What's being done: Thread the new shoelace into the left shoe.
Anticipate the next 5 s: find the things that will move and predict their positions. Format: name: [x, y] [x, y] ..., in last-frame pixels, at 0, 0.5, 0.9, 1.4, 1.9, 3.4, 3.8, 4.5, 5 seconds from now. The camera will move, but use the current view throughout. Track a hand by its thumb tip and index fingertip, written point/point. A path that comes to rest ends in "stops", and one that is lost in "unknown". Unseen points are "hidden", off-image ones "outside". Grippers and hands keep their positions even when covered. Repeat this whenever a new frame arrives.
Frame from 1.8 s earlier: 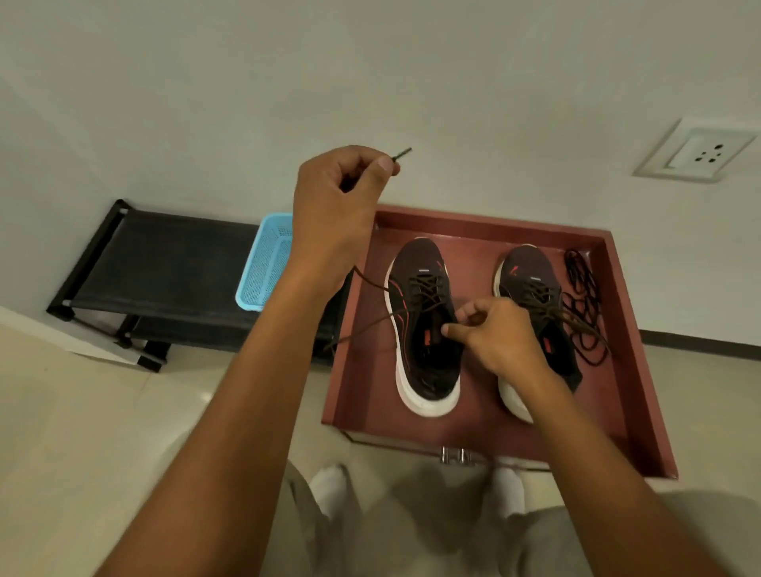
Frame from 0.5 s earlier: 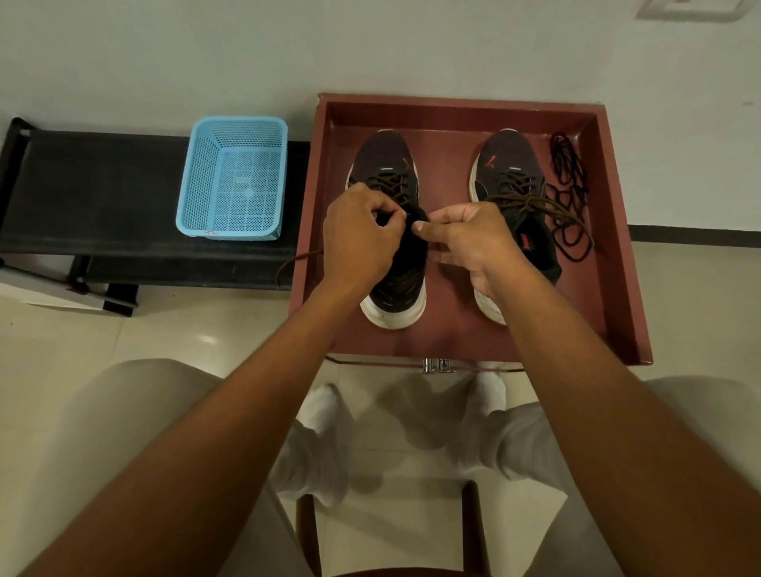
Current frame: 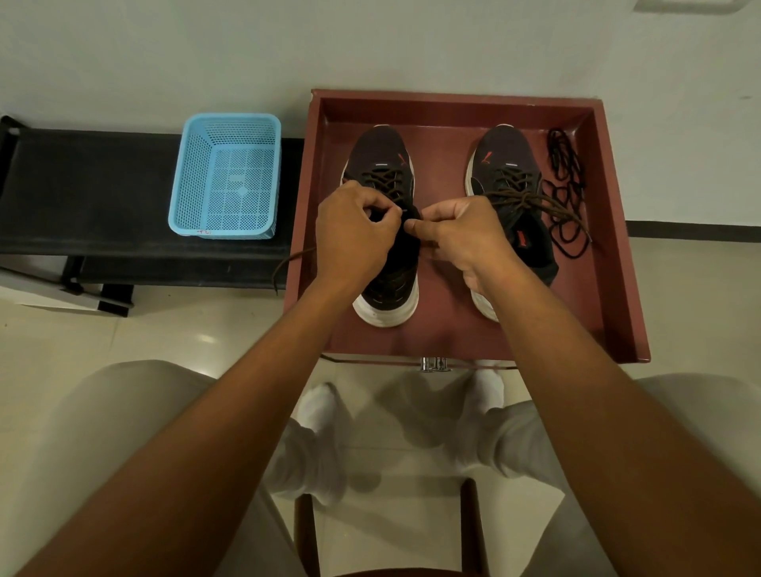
dark sneaker with white sole: [392, 232] [394, 234] [394, 233] [392, 229] [390, 231] [386, 228] [385, 226] [379, 227] [376, 230]
left hand: [395, 206]/[395, 209] [395, 208]/[395, 212] [393, 209]/[392, 214] [391, 209]/[394, 214] [390, 204]/[395, 209] [396, 214]/[394, 206] [389, 224]/[390, 199] [372, 238]/[349, 177] [367, 236]/[350, 185]
right hand: [404, 228]/[410, 225] [403, 228]/[406, 220] [404, 226]/[403, 215] [415, 228]/[408, 215] [414, 229]/[410, 221] [412, 212]/[407, 215] [447, 198]/[448, 209] [418, 208]/[414, 214] [441, 206]/[440, 199]

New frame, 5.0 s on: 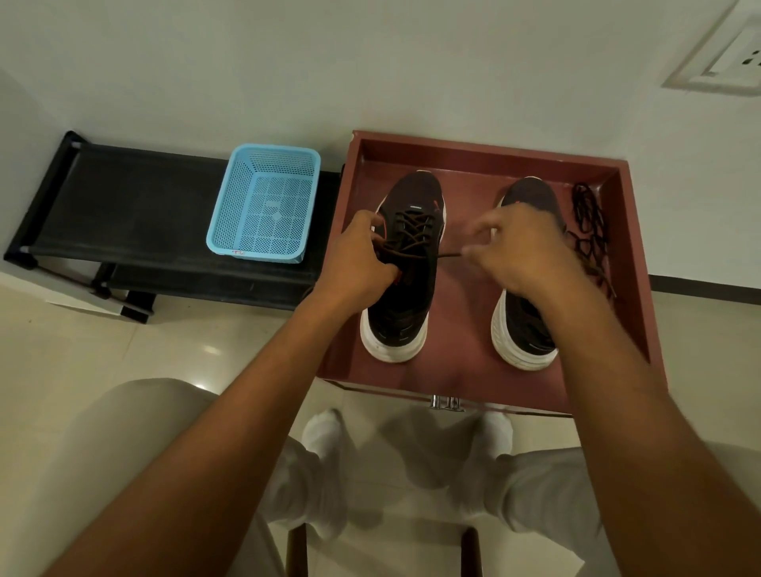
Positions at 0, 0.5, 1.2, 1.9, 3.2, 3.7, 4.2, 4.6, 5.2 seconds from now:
brown shoelace: [411, 238] [413, 237] [413, 234] [412, 226] [431, 173] [434, 179] [430, 187] [425, 194] [422, 203]
left hand: [396, 271]/[384, 222] [390, 267]/[388, 237] [384, 237]/[370, 256] [395, 165]/[417, 188] [438, 103]/[418, 81] [435, 123]/[427, 120] [405, 132]/[396, 139] [403, 136]/[391, 146] [307, 166]/[302, 181]
right hand: [470, 249]/[469, 243] [481, 262]/[490, 278] [449, 254]/[451, 267] [477, 210]/[446, 202] [446, 95]/[442, 92] [467, 88]/[446, 116] [457, 134]/[432, 105] [412, 154]/[417, 132] [549, 157]/[529, 174]

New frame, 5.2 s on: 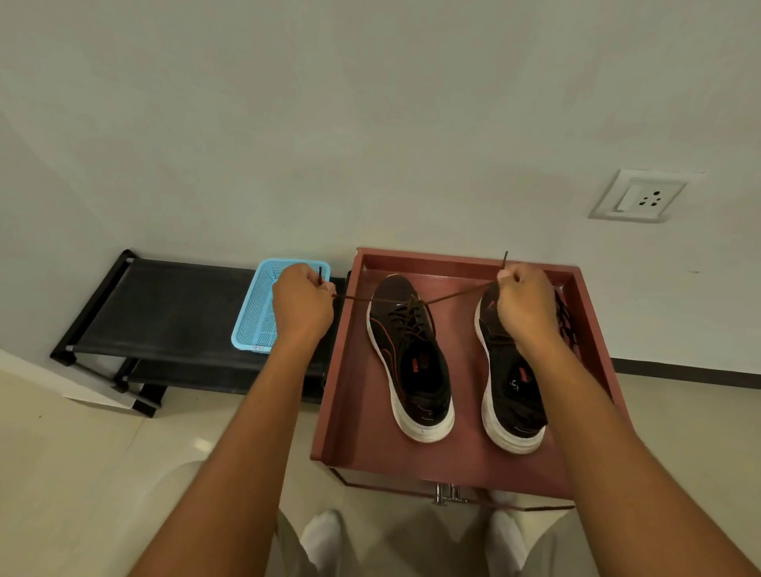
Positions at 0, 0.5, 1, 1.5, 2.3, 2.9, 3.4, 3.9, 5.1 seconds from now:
brown shoelace: [413, 307] [410, 326] [410, 322] [414, 329] [406, 311] [410, 308] [413, 312] [415, 318] [415, 324]
left hand: [322, 281]/[317, 292] [330, 317]/[319, 292] [388, 336]/[392, 344] [385, 325]/[385, 333] [393, 306]/[400, 304] [397, 311]/[401, 304] [411, 319]/[405, 302] [406, 327]/[412, 320] [404, 321]/[409, 320]
right hand: [507, 272]/[494, 285] [505, 302]/[511, 281] [442, 330]/[438, 339] [451, 327]/[455, 344] [427, 300]/[417, 302] [424, 313]/[422, 302] [416, 314]/[411, 311] [415, 314]/[411, 316] [409, 340]/[412, 315]

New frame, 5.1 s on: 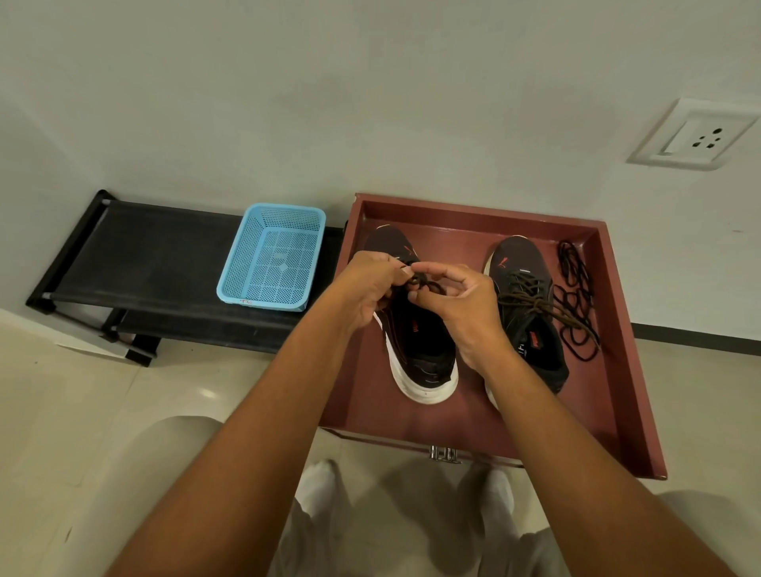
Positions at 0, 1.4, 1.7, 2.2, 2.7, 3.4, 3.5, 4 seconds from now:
dark sneaker with white sole: [413, 319] [413, 319] [417, 317] [405, 307] [389, 300] stops
dark sneaker with white sole: [526, 318] [526, 318] [530, 330] [493, 314] [448, 301] [454, 307] stops
left hand: [406, 277]/[411, 275] [381, 269]/[374, 269] [414, 309]/[392, 305] [390, 297]/[383, 291] [375, 295]/[372, 290] [451, 313]/[420, 320] [446, 309]/[423, 313] [429, 316]/[416, 309]
right hand: [410, 298]/[415, 270] [526, 276]/[527, 262] [550, 356]/[558, 313] [517, 323]/[511, 316] [465, 314]/[466, 303] [449, 281]/[493, 225] [447, 285]/[491, 227] [458, 278]/[498, 227]

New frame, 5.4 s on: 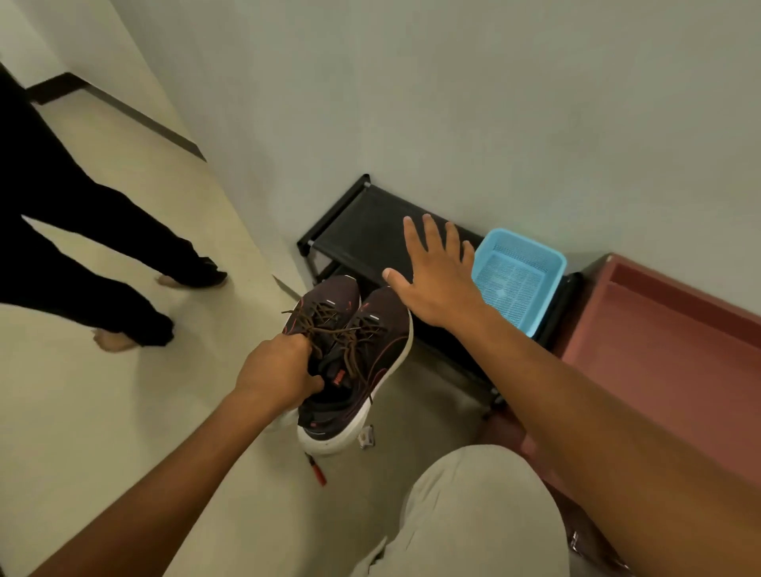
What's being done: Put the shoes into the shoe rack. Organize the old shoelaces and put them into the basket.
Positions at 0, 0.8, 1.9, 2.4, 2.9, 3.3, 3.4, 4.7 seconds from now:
dark sneaker with white sole: [319, 327] [324, 284] hidden [334, 287] stops
dark sneaker with white sole: [360, 366] [351, 311] [369, 307] stops
left hand: [320, 377]/[301, 370] [340, 301]/[331, 302] [362, 272]/[355, 263] [376, 309]/[361, 279] [551, 323]/[533, 265] outside outside outside
right hand: [388, 268]/[410, 216] [391, 273]/[409, 234] [407, 280]/[424, 243] [429, 293]/[453, 249] [581, 327]/[629, 273] outside outside outside

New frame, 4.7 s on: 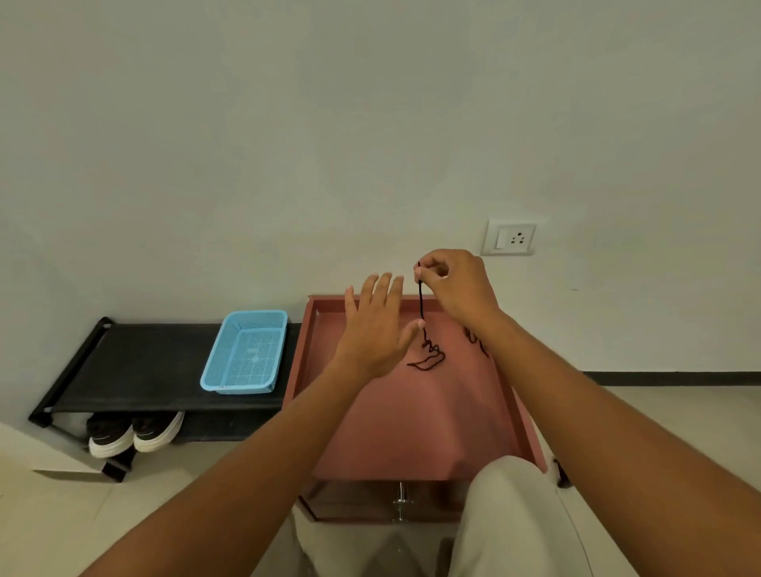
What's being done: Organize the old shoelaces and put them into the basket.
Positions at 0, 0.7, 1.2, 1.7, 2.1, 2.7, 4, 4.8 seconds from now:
black shoelace: [426, 345] [343, 370] [373, 293] [320, 286] [318, 244] [358, 268] [384, 209] [400, 185]
left hand: [420, 315]/[397, 278] [387, 182]/[393, 196] [384, 90]/[404, 137] [352, 138]/[349, 178] [338, 61]/[358, 122] [380, 161]/[392, 215] [350, 204]/[355, 249] [388, 195]/[397, 244]
right hand: [418, 267]/[416, 274] [383, 50]/[359, 58] outside [324, 98]/[328, 128] [410, 98]/[375, 121] [485, 14]/[487, 30] outside/[440, 94] [531, 39]/[446, 105]

